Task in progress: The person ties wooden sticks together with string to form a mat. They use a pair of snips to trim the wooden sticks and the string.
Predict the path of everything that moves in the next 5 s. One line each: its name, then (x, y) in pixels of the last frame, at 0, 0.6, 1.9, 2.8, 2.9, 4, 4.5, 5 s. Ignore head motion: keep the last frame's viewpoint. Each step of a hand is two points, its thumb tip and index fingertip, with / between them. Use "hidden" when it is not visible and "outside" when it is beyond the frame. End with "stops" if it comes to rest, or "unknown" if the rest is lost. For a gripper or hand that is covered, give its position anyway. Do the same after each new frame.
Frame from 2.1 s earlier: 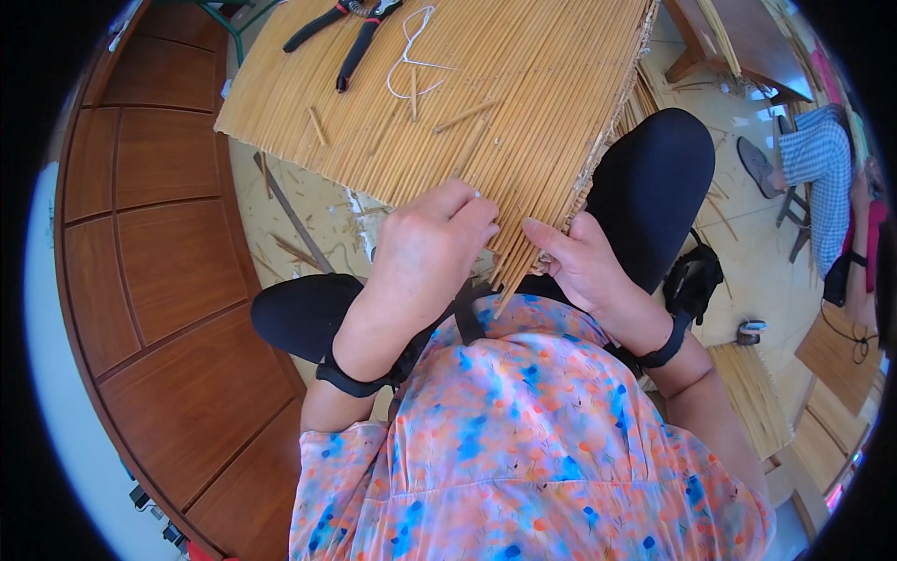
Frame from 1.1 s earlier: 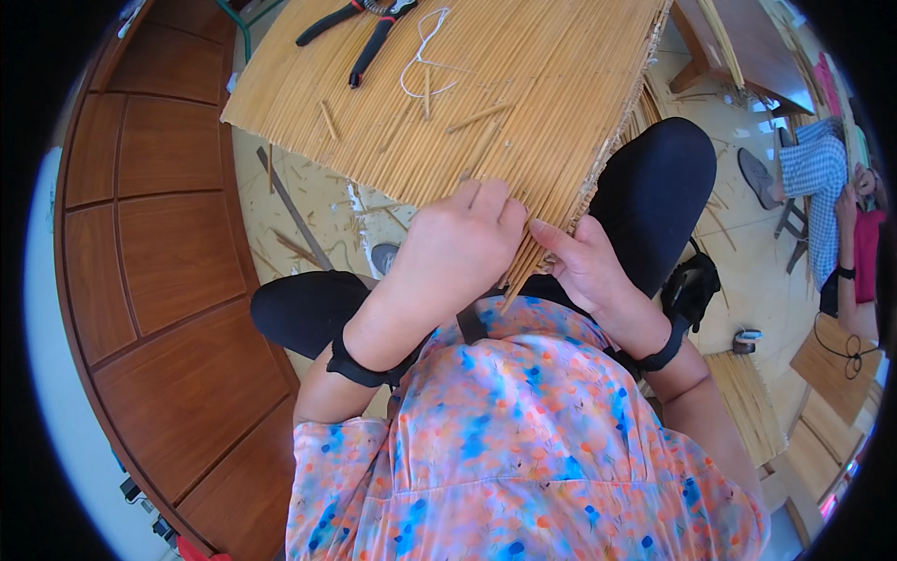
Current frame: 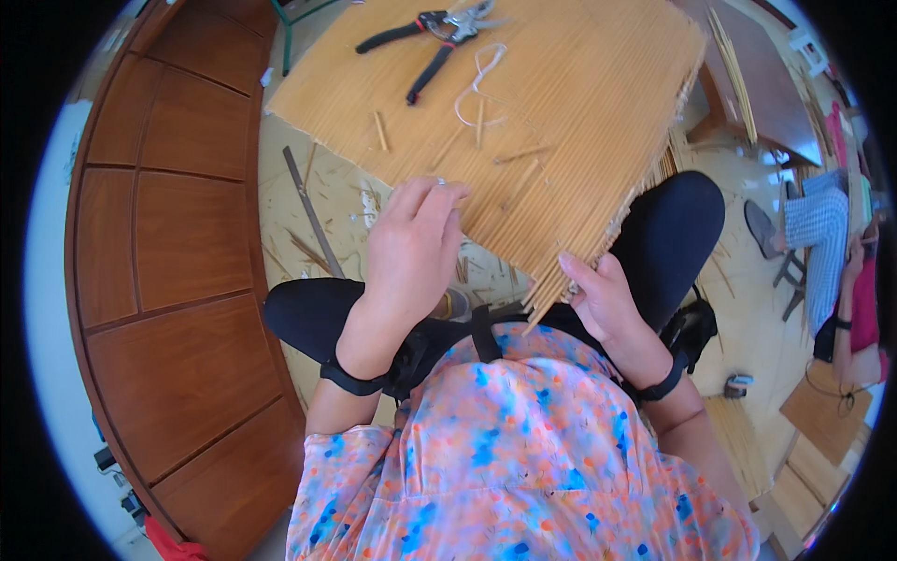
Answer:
mat of wooden sticks: (512, 112) (507, 93) (507, 77) (496, 93) (495, 93) (506, 101) (493, 124) (501, 122)
small thread snips: hidden hidden hidden (431, 253) (431, 253) (431, 253) (428, 267) (423, 285)
left hand: (456, 220)/(465, 202) (480, 146)/(468, 139) (372, 180)/(363, 182) (344, 163)/(341, 167) (342, 164)/(339, 170) (423, 247)/(416, 238) (446, 254)/(447, 253) (441, 251)/(444, 248)
right hand: (562, 257)/(550, 244) (567, 254)/(550, 243) (572, 253)/(558, 239) (592, 249)/(579, 230) (593, 249)/(579, 229) (595, 250)/(582, 233) (587, 276)/(572, 257) (579, 271)/(563, 252)

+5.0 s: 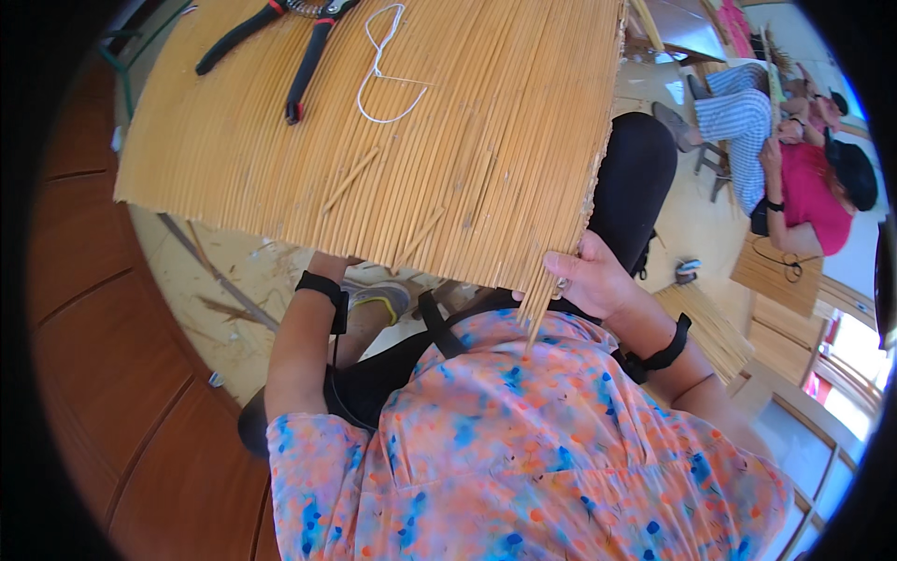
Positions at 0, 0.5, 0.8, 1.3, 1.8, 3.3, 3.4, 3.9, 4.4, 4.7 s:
mat of wooden sticks: (406, 105) (464, 129) (471, 118) (485, 120) (490, 120) (453, 96) (454, 93) (446, 53) (483, 46) (486, 47)
small thread snips: (374, 321) (389, 361) (463, 320) (478, 296) (496, 282) (360, 324) (357, 319) (262, 261) (273, 239) (280, 225)
white string with needle: (380, 67) (380, 67) (380, 67) (380, 67) (380, 67) (380, 67) (380, 67) (380, 67) (380, 67) (385, 30)
left hand: (357, 252)/(358, 246) (387, 387)/(390, 339) (457, 332)/(456, 300) (473, 308)/(463, 278) (481, 301)/(471, 269) (359, 327)/(343, 316) (359, 321)/(340, 318) (278, 253)/(248, 236) (304, 141)/(292, 115) (364, 92)/(364, 88)
right hand: (551, 261)/(521, 240) (521, 250)/(495, 236) (515, 247)/(492, 230) (516, 249)/(496, 239) (518, 254)/(498, 239) (517, 245)/(496, 230) (519, 244)/(497, 230) (518, 240)/(495, 230) (524, 253)/(502, 254) (522, 255)/(499, 257)

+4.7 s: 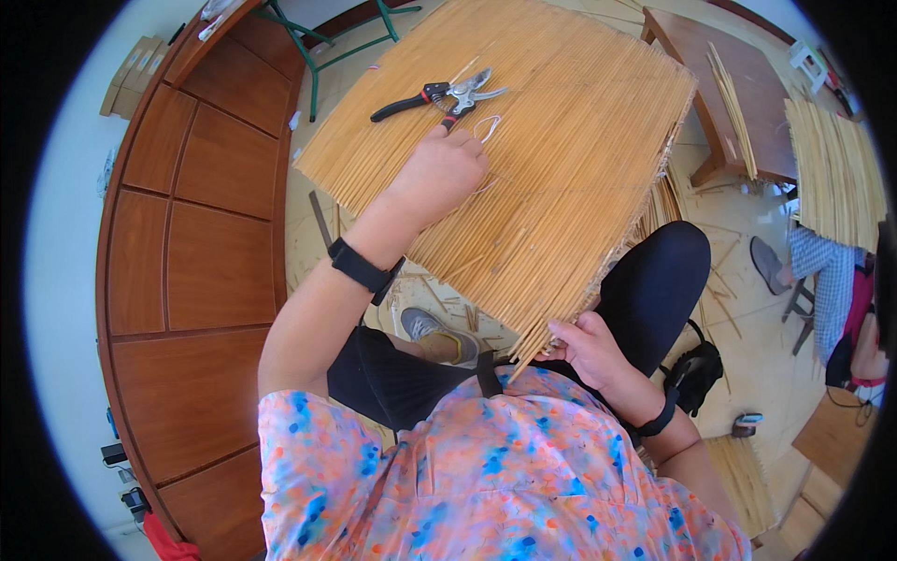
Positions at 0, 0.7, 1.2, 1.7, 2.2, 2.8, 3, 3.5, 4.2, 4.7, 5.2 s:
mat of wooden sticks: (516, 154) (513, 133) stops
black and red pruning shears: (442, 105) (442, 105) (442, 105) (442, 105) (451, 105) (441, 125) (429, 152) (347, 228) (412, 268) (592, 302) (738, 274)
small thread snips: (394, 216) (410, 201) stops
white string with needle: (486, 133) (419, 189) (429, 305) (518, 374) (590, 400) (557, 284) (559, 269) hidden hidden (493, 275) (493, 275)
left hand: (469, 171)/(469, 169) (358, 162)/(366, 155) (488, 386)/(496, 384) (437, 186)/(415, 142) (457, 151)/(434, 86) (422, 165)/(407, 123) (416, 204)/(402, 170) (325, 308)/(398, 267) (373, 358)/(448, 318) (536, 376)/(531, 289) (379, 229)/(382, 184)
right hand: (551, 321)/(535, 319) (562, 327)/(547, 338) (555, 372)/(545, 345) (607, 356)/(575, 348) (709, 392)/(682, 398) (585, 220)/(565, 227) (563, 198)/(549, 205) (507, 173)/(523, 143) (432, 250)/(427, 248) (536, 357)/(545, 301) (721, 274)/(723, 262)

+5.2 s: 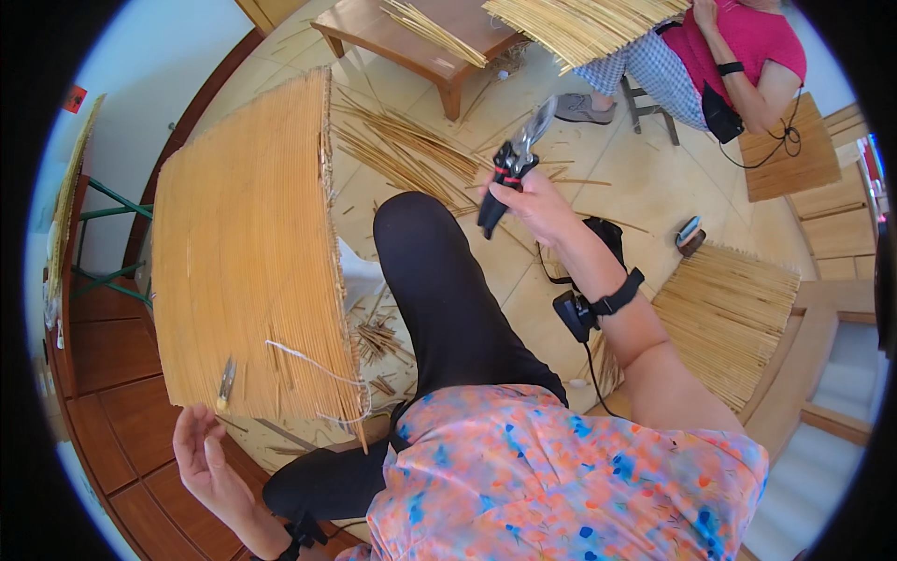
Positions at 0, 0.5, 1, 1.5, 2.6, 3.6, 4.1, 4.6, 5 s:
black and red pruning shears: (512, 168) (510, 208) (514, 200) hidden hidden hidden hidden hidden hidden
white string with needle: (320, 367) (320, 367) (320, 367) (320, 367) (300, 415) (271, 434) (267, 409) (288, 402) (280, 399)
left hand: (207, 436)/(187, 409) (231, 451)/(229, 443) (242, 447)/(239, 442) (240, 390)/(225, 377) (246, 403)/(247, 398) (338, 485)/(334, 464) (275, 449)/(285, 447) (262, 444)/(294, 434) (288, 457)/(288, 450)
right hand: (489, 190)/(488, 175) (500, 229)/(514, 225) (512, 214)/(522, 213) (520, 144)/(542, 124) (298, 395)/(267, 349) (139, 424)/(164, 434) (249, 400)/(230, 369) (283, 397)/(290, 397) (280, 396)/(288, 395)

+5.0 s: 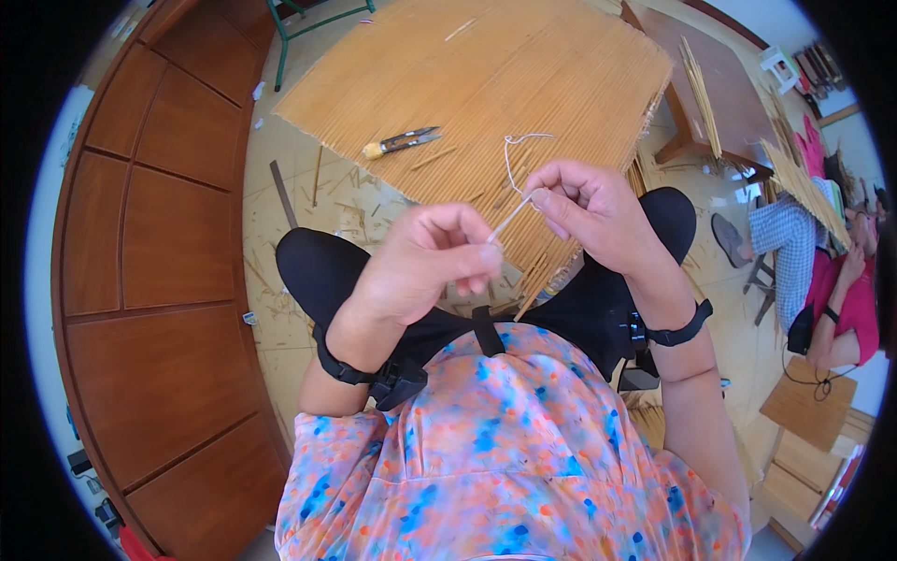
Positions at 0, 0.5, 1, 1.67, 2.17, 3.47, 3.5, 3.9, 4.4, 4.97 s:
mat of wooden sticks: (491, 109) (491, 109) (491, 109) (491, 109) (491, 109) (491, 109) (491, 109) (493, 119) (495, 124) (488, 130)
white string with needle: (516, 199) (515, 181) (518, 190) (508, 195) (518, 184) (352, 229) (347, 236) hidden hidden hidden
left hand: (489, 250)/(494, 244) (479, 183)/(480, 172) (490, 173)/(507, 184) (432, 127)/(433, 112) (504, 134)/(500, 132) (228, 276)/(234, 284) (227, 289)/(232, 298) (375, 316)/(375, 316) (460, 290)/(468, 286) (454, 286)/(462, 281)
right hand: (533, 197)/(529, 204) (541, 207)/(533, 213) (554, 212)/(544, 201) (625, 212)/(617, 210) (615, 229)/(609, 225) (582, 247)/(568, 254) (587, 246)/(572, 253) (564, 252)/(546, 254) (548, 247)/(540, 237) (545, 249)/(538, 234)

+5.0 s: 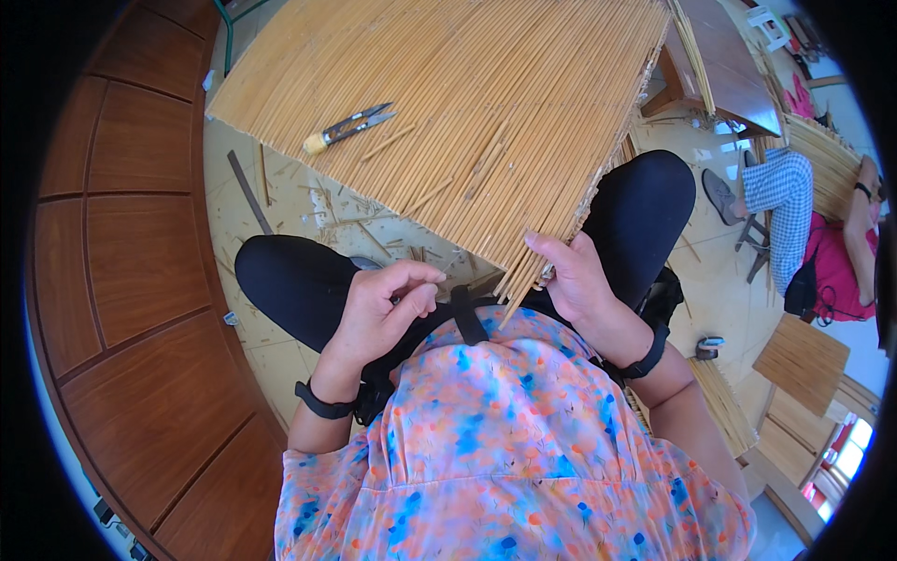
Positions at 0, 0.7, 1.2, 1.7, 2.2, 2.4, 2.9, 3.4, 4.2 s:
mat of wooden sticks: (455, 93) (449, 80) (455, 73) (445, 75) (448, 56) (437, 70) (470, 72) (459, 70) (442, 31)
small thread snips: (349, 128) (349, 128) (367, 123) hidden hidden hidden hidden hidden hidden
white string with needle: hidden (329, 290) (255, 272) (224, 264) hidden hidden hidden hidden (382, 258)
left hand: (429, 287)/(437, 280) (330, 178)/(327, 170) (348, 109)/(345, 108) (186, 305)/(187, 302) (337, 312)/(338, 314) (340, 305)/(341, 303) (215, 321)/(214, 323) (217, 296)/(222, 283) (318, 282)/(317, 273)
right hand: (530, 236)/(521, 215) (539, 232)/(524, 222) (555, 233)/(536, 227) (583, 223)/(559, 209) (594, 220)/(579, 217) (572, 220)/(557, 215) (569, 229)/(550, 226) (572, 229)/(560, 204) (564, 181)/(572, 152)

